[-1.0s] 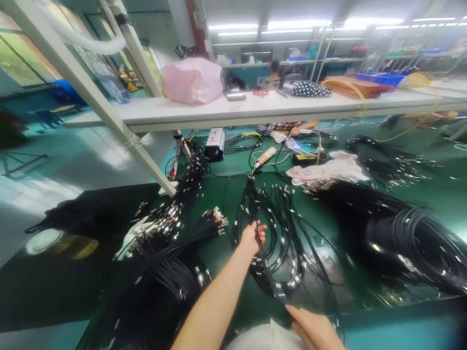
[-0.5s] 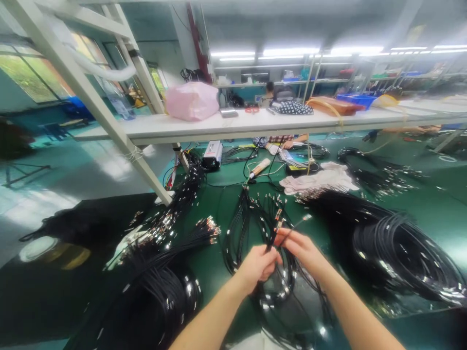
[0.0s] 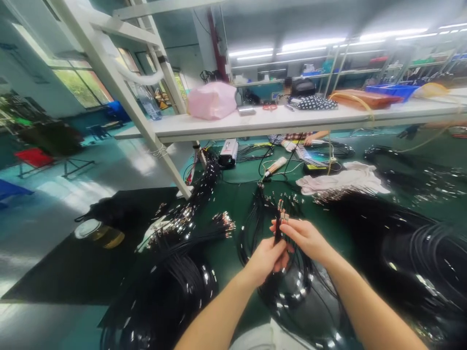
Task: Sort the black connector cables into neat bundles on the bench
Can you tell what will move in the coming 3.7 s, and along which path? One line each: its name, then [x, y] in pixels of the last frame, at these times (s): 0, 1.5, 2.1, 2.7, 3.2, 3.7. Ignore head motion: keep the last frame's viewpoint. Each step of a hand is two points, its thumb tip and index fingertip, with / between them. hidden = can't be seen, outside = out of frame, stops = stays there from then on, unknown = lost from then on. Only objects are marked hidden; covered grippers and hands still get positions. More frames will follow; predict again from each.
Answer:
bundle of black connector cables: [266, 290] [249, 272] [244, 278] [251, 272] [261, 284] [267, 273]
left hand: [286, 237]/[291, 250] [236, 210]/[237, 217] [225, 220]/[227, 227] [251, 215]/[249, 222] [273, 227]/[269, 230] [267, 196]/[267, 202]
right hand: [280, 225]/[272, 227] [246, 203]/[240, 204] [250, 259]/[251, 258] [283, 251]/[280, 251] [292, 325]/[289, 327] [315, 334]/[298, 305]

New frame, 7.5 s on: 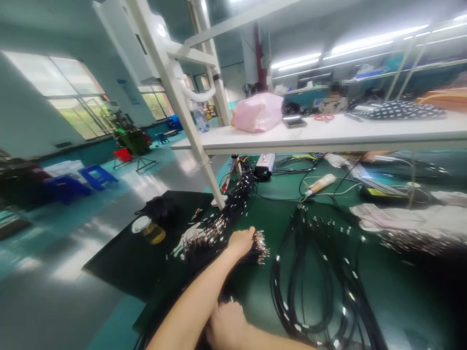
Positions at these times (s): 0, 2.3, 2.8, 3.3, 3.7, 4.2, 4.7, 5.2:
bundle of black connector cables: hidden hidden [322, 335] [315, 337] [348, 302] [355, 296] [332, 345] [335, 348]
right hand: [208, 333]/[212, 315] [351, 298]/[354, 303] unknown

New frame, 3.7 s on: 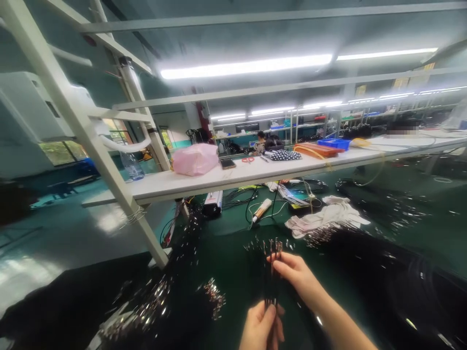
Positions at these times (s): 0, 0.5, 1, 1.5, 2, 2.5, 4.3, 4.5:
bundle of black connector cables: [271, 301] [275, 293] outside outside outside outside outside outside
left hand: [274, 301]/[283, 313] [278, 296]/[286, 307] [267, 291]/[275, 303] [264, 286]/[274, 293] [276, 294]/[281, 306] [269, 285]/[274, 295] [233, 256]/[238, 257] [239, 257]/[244, 263]
right hand: [273, 260]/[267, 261] [279, 248]/[272, 252] [263, 264]/[262, 267] [268, 259]/[265, 260] [269, 243]/[260, 234] [246, 260]/[238, 267] unknown

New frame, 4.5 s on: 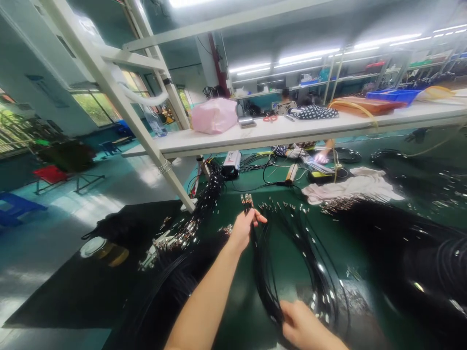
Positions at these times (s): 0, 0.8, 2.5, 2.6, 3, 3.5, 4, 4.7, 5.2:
bundle of black connector cables: [269, 297] [286, 313] [308, 331] [307, 324] [274, 247] [271, 246] [268, 249] [182, 234] outside
left hand: [256, 209]/[261, 215] [267, 214]/[273, 223] unknown
right hand: [288, 316]/[286, 320] [281, 260]/[278, 262] [294, 227]/[288, 225] [295, 232]/[287, 229] [276, 257]/[268, 252] [274, 255]/[263, 250] [269, 260]/[259, 252] [183, 234]/[180, 222] [166, 290]/[164, 294]

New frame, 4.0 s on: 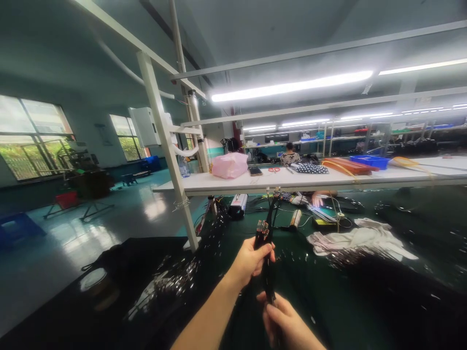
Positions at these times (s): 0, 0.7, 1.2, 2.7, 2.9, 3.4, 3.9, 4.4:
bundle of black connector cables: [269, 287] [204, 258] outside hidden hidden hidden hidden hidden
bundle of black connector cables: hidden hidden hidden hidden outside outside [271, 327] [276, 323]
left hand: [272, 244]/[273, 246] [215, 221]/[214, 224] [171, 240]/[166, 236] [258, 305]/[258, 297] [276, 349]/[279, 326] [275, 303]/[282, 314] [280, 270]/[283, 274] [275, 283]/[279, 293]
right hand: [269, 301]/[260, 295] [205, 258]/[201, 249] [164, 333]/[162, 337] outside [306, 335]/[303, 342] outside outside [290, 262]/[286, 255]

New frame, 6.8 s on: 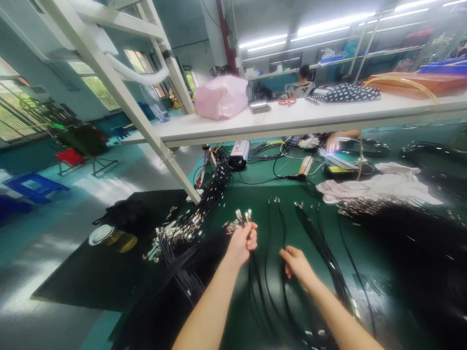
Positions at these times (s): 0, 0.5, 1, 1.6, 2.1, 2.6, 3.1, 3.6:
bundle of black connector cables: [260, 297] [269, 292] [269, 287] [269, 278] [270, 286] [259, 298] [269, 306] [274, 318]
left hand: [252, 222]/[255, 227] [266, 208]/[267, 214] [259, 199]/[263, 200] [264, 198]/[262, 203] [261, 198]/[261, 205] [268, 214]/[268, 222] [294, 229]/[295, 236] [296, 225]/[299, 234]
right hand: [279, 250]/[283, 257] [283, 274]/[282, 280] [283, 282]/[280, 287] [277, 285]/[277, 292] [289, 264]/[282, 269] [289, 240]/[287, 242] [289, 207]/[279, 196] [285, 199]/[275, 204]

